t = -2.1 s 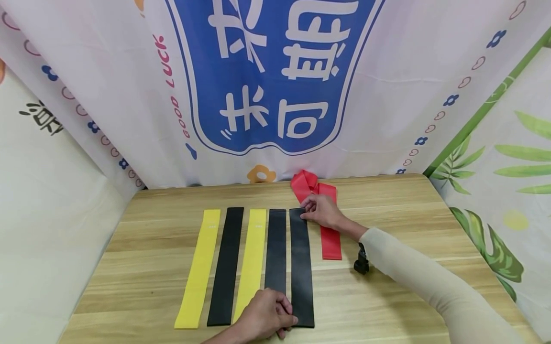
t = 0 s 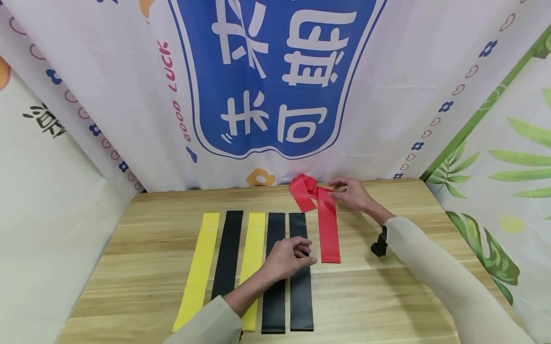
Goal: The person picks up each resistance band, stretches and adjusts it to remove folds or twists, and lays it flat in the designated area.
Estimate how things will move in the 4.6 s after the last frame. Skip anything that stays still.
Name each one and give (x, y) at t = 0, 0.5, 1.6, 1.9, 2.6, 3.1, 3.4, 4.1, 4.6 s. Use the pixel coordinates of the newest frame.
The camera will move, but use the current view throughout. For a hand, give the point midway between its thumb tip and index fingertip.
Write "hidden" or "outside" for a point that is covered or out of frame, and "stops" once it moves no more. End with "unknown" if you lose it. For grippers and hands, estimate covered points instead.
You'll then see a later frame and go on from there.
left hand: (307, 252) (314, 252) (320, 253) (320, 254) (319, 251) (320, 251) (322, 253) (321, 252) (318, 250)

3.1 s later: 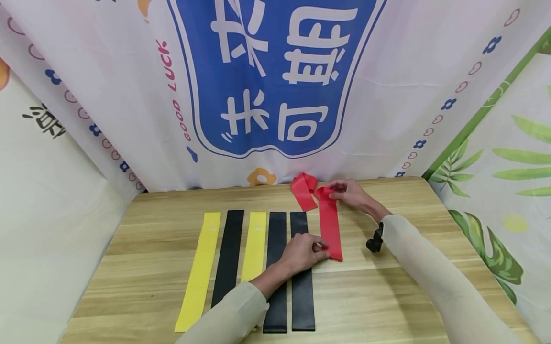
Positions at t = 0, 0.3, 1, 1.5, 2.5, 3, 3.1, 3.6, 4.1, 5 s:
right hand: (319, 191) (320, 192) (318, 192) (320, 191) (318, 190) (320, 187) (320, 187) (322, 184) (325, 181) (328, 177)

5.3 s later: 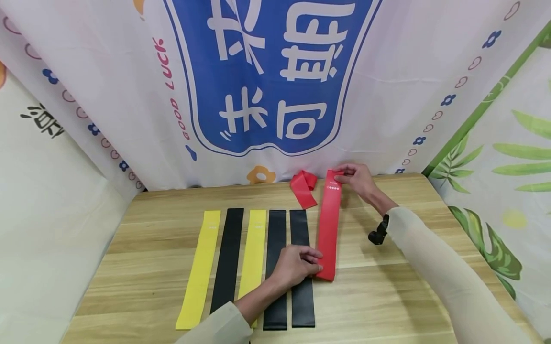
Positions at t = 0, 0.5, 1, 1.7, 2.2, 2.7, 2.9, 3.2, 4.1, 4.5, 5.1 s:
red resistance band: (329, 225) (330, 232) (331, 243) (329, 259) (327, 265) stops
left hand: (316, 263) (319, 274) (322, 290) (322, 310) (326, 315) (324, 316) (323, 317) (322, 319) (324, 318) (318, 288) (294, 227)
right hand: (326, 174) (323, 179) (322, 187) (316, 200) (313, 206) (310, 208) (310, 209) (310, 209) (309, 211) (310, 207) (312, 199)

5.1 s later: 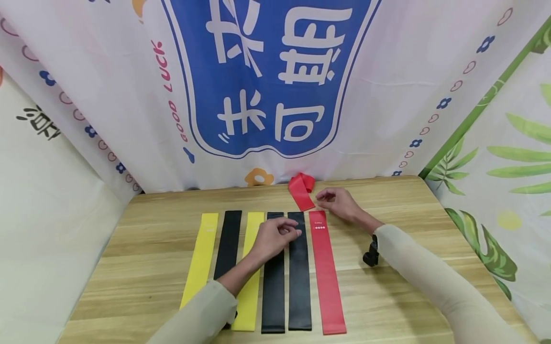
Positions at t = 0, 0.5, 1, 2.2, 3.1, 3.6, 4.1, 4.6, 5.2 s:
red resistance band: (300, 189) (300, 189) (300, 189) (301, 187) (301, 187) (305, 187) (307, 189) (309, 194) (311, 201)
left hand: (292, 229) (291, 205) (295, 203) (298, 205) (298, 206) (297, 204) (299, 206) (299, 215) (296, 227)
right hand: (310, 201) (312, 189) (309, 185) (303, 184) (303, 184) (305, 184) (307, 185) stops

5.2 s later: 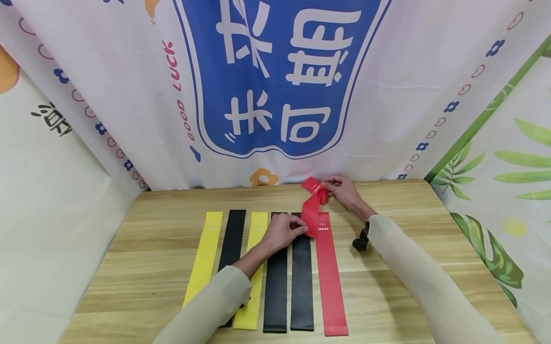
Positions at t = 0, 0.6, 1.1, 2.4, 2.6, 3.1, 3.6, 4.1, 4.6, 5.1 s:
red resistance band: (315, 202) (319, 205) (320, 207) (326, 215) (324, 217) (324, 220) (327, 225) (333, 232) (342, 244) (351, 257)
left hand: (300, 227) (301, 232) (300, 230) (312, 243) (313, 243) (312, 249) (316, 258) (325, 269) (342, 285) (353, 304)
right hand: (314, 183) (316, 184) (317, 183) (320, 182) (321, 181) (321, 180) (325, 181) (326, 183) (330, 191) (336, 201)

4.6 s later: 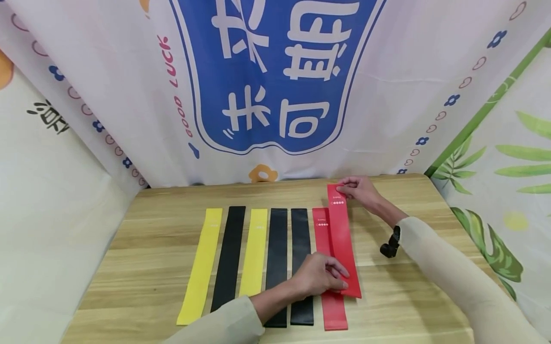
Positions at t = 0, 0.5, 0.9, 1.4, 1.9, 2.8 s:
red resistance band: (342, 240) (350, 253) (353, 262) (353, 266) stops
left hand: (341, 281) (352, 299) (357, 312) (356, 317) stops
right hand: (330, 187) (336, 197) (338, 206) (337, 210) stops

